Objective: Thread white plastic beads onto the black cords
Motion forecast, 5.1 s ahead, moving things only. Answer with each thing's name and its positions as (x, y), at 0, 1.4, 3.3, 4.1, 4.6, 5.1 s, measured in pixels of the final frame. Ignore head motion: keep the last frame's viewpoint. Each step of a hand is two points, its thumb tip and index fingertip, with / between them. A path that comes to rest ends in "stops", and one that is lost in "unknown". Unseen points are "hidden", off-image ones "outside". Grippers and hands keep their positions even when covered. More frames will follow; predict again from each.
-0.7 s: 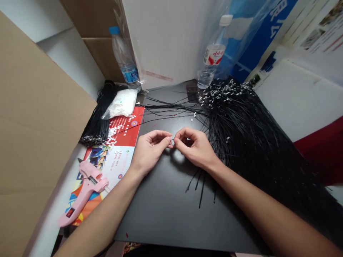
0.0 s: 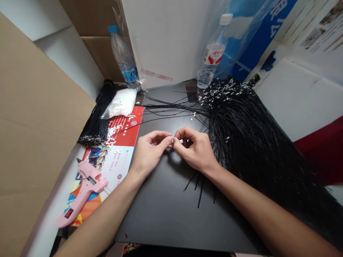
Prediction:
black cord: hidden hidden hidden (181, 132) (177, 135) (176, 137)
left hand: (175, 137)/(171, 136) (156, 127)/(152, 124) (120, 124)/(123, 124) (174, 135)/(175, 133) (170, 135)/(174, 135) (176, 140)/(176, 132)

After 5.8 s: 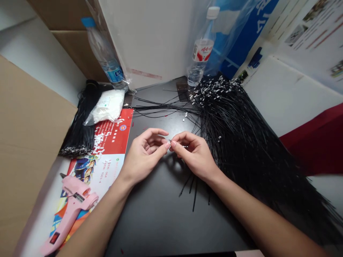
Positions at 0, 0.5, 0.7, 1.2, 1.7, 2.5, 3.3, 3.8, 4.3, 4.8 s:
black cord: (170, 141) (170, 144) (171, 145) (172, 147) (173, 149) (173, 151) (175, 147) stops
white plastic bead: (169, 143) (167, 145) (169, 145) (170, 147) (171, 149) (172, 151) (173, 147) stops
left hand: (171, 145)/(167, 136) (171, 145)/(168, 144) (172, 145)/(170, 142) (173, 148)/(173, 147) (176, 150)/(175, 147) (176, 151)/(175, 150) (177, 148)/(174, 145) stops
right hand: (169, 142)/(171, 145) (171, 147)/(171, 147) (170, 147)/(171, 150) (167, 154)/(171, 154) (169, 158)/(173, 155) (168, 159)/(174, 156) (172, 153)/(174, 153) (174, 151)/(174, 152) (174, 151)/(177, 153) (177, 149)/(175, 152)

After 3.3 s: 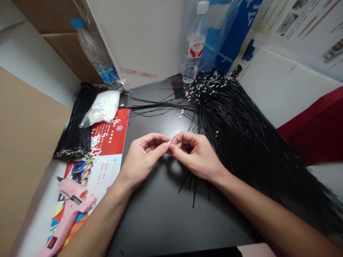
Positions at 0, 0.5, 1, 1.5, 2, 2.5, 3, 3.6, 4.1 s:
white plastic bead: (169, 143) (170, 143) (172, 144) (171, 142) (172, 142) (174, 143) (190, 148) hidden hidden
left hand: (173, 144)/(170, 141) (175, 143)/(171, 141) (175, 144)/(172, 140) (173, 142)/(170, 139) (174, 143)/(171, 139) (178, 144)/(173, 141) (157, 131)/(151, 129) (82, 139)/(92, 133) (100, 136)/(110, 129)
right hand: (169, 149)/(170, 150) (170, 147)/(171, 148) (170, 147)/(173, 149) (173, 145)/(172, 148) (174, 146)/(174, 149) (176, 147)/(176, 152) (181, 152)/(184, 156) (186, 100)/(193, 92) (134, 114)/(134, 116)

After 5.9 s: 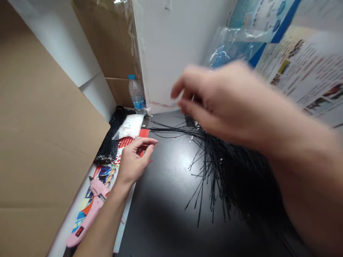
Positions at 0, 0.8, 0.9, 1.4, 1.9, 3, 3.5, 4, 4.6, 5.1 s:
black cord: hidden (183, 161) (183, 162) (184, 164) (184, 165) (185, 166) (184, 164) (183, 163) (197, 144) hidden
white plastic bead: hidden (179, 162) (178, 162) (180, 164) (182, 163) (184, 165) (183, 163) (183, 163) (177, 132) hidden
left hand: (154, 144)/(156, 143) (182, 163)/(180, 159) (182, 164)/(179, 158) (183, 164)/(184, 164) (185, 163)/(183, 161) (188, 165)/(184, 166) (187, 163)/(184, 163) (185, 163)/(183, 163) (162, 147)/(162, 146) (130, 148)/(135, 147)

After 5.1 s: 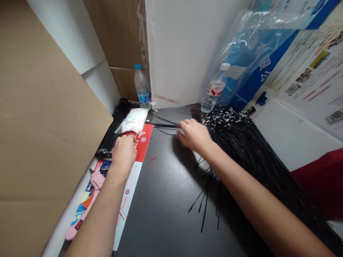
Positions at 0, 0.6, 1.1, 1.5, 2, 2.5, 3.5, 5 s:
black cord: hidden (156, 117) hidden (183, 153) (188, 159) (186, 161) (188, 162) (189, 164)
white plastic bead: hidden hidden (167, 146) (175, 151) (183, 157) (185, 161) (187, 162) (188, 164)
left hand: (133, 143)/(138, 142) (152, 136)/(150, 136) (173, 149)/(166, 141) (181, 152)/(175, 147) (187, 159)/(183, 156) (188, 159)/(186, 163) (190, 163)/(188, 161) (195, 166)/(189, 166)
right hand: (180, 131)/(181, 130) (156, 114)/(154, 116) unknown

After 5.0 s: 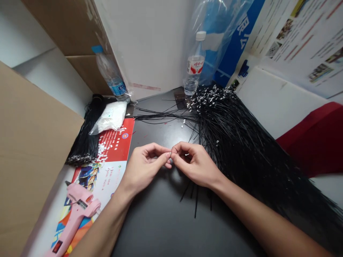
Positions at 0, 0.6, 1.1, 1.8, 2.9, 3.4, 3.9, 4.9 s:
white plastic bead: (170, 153) (170, 154) (169, 154) (189, 162) hidden hidden hidden hidden
left hand: (177, 153)/(173, 155) (173, 153)/(171, 155) (173, 154)/(171, 156) (156, 139)/(149, 137) (108, 143)/(115, 140) (106, 145)/(110, 142) (108, 145)/(113, 146) (137, 136)/(136, 132)
right hand: (171, 158)/(172, 161) (171, 158)/(172, 161) (169, 158)/(170, 161) (184, 164)/(183, 171) (141, 118)/(141, 117) (138, 113)/(139, 116) (138, 117)/(140, 118) unknown

